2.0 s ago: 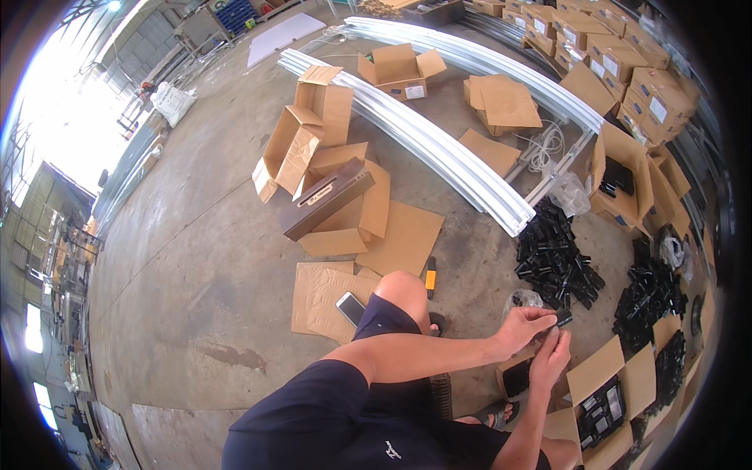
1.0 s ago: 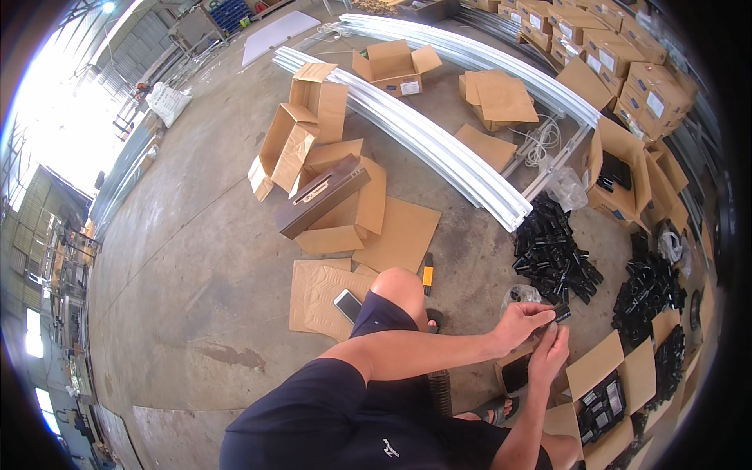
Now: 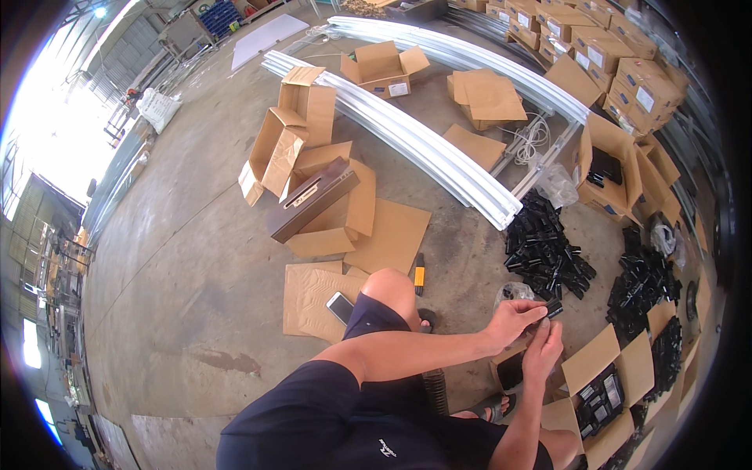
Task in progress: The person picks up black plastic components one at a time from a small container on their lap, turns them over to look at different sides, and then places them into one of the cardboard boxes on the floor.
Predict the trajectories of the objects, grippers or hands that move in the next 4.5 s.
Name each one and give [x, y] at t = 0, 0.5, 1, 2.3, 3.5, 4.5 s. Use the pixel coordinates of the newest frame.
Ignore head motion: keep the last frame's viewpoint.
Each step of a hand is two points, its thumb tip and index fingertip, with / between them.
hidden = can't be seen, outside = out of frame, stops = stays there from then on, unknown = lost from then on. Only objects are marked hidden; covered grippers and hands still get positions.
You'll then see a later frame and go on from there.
left hand: [541, 311]/[544, 309] [542, 310]/[545, 309] [541, 311]/[544, 310] [535, 310]/[535, 313] [539, 290]/[544, 292] [524, 346]/[524, 347]
right hand: [547, 320]/[540, 332] [546, 320]/[541, 331] [545, 321]/[540, 333] [528, 321]/[523, 317] [617, 361]/[614, 365] [582, 389]/[580, 394]

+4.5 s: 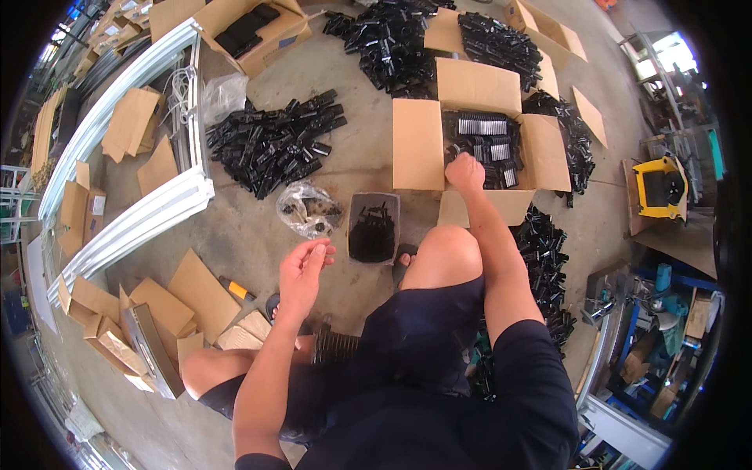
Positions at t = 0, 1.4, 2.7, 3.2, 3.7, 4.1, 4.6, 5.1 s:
black plastic clamp piece: hidden [301, 252] [265, 250] [270, 247] [274, 252] [276, 251] [277, 257] [286, 263]
left hand: [321, 247]/[328, 242] [282, 252]/[292, 234] [264, 254]/[275, 237] [267, 258]/[276, 236] [270, 263]/[271, 237] [275, 265]/[271, 238] [280, 273]/[272, 240] [291, 284]/[277, 246]
right hand: [456, 162]/[462, 165] [408, 179]/[401, 181] [289, 268]/[276, 245] [294, 268]/[281, 237] [295, 270]/[288, 247] [297, 271]/[293, 246] [296, 275]/[288, 251] [303, 279]/[289, 253]

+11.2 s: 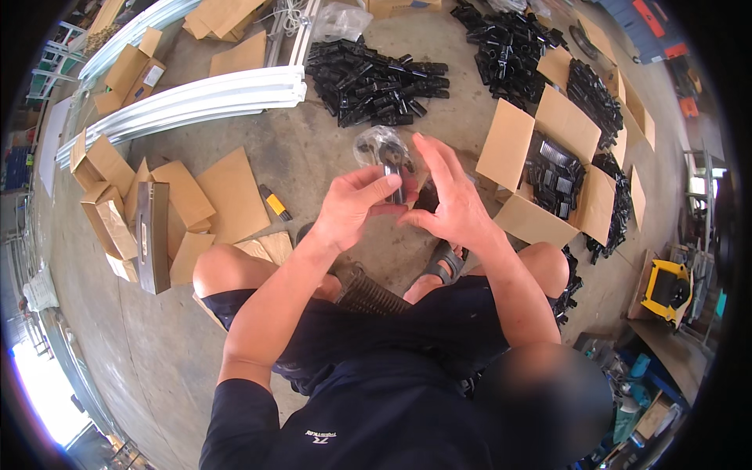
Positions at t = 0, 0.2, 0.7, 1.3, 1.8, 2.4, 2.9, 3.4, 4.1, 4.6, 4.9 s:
black plastic clamp piece: [391, 180] [402, 191] [405, 187] [394, 199] [401, 190] [400, 193] [399, 196] [401, 201] stops
left hand: [398, 179]/[407, 179] [408, 194]/[415, 192] [403, 191]/[411, 189] [394, 184]/[410, 184] [398, 192]/[409, 192] [407, 197]/[409, 198] [403, 200]/[407, 204] [405, 204]/[407, 204] [408, 213]/[410, 213] [406, 200]/[413, 205] [406, 198]/[413, 205]
right hand: [402, 213]/[411, 146] [398, 220]/[404, 154] [393, 217]/[408, 152] [394, 239]/[400, 169] [407, 227]/[415, 154] [410, 228]/[412, 157] [409, 232]/[410, 161] stops

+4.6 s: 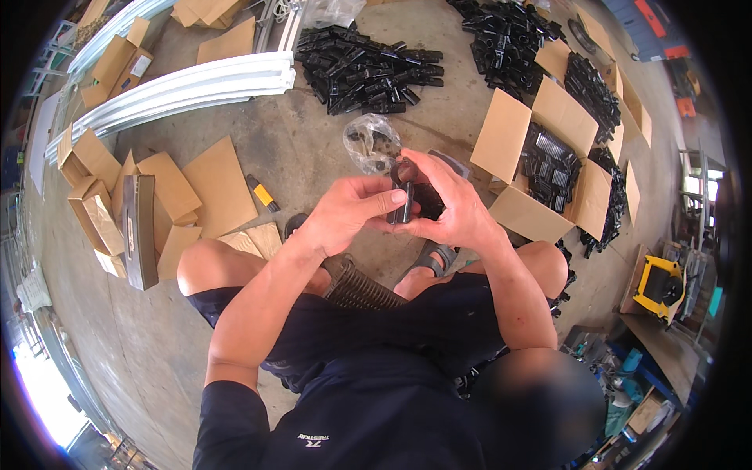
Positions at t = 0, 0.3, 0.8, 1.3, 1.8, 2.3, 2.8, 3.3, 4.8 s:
black plastic clamp piece: [399, 194] [399, 193] [398, 193] [387, 175] [383, 180] [384, 167] [381, 169] [387, 167] [371, 162]
small black bolt: hidden hidden hidden hidden hidden [425, 133] [381, 181] hidden hidden
left hand: [400, 192]/[407, 197] [401, 190]/[408, 197] [402, 189]/[408, 194] [391, 170]/[395, 170] [385, 194]/[374, 174] [378, 189]/[372, 131] [377, 189]/[374, 132] [377, 185]/[385, 135] [360, 158]/[359, 163]
right hand: [403, 229]/[406, 150] [405, 229]/[406, 148] [403, 229]/[403, 148] [434, 170]/[439, 169] [421, 190]/[422, 187] [425, 134]/[427, 128] [389, 180]/[385, 172] [391, 186]/[386, 176] [373, 185]/[384, 124]

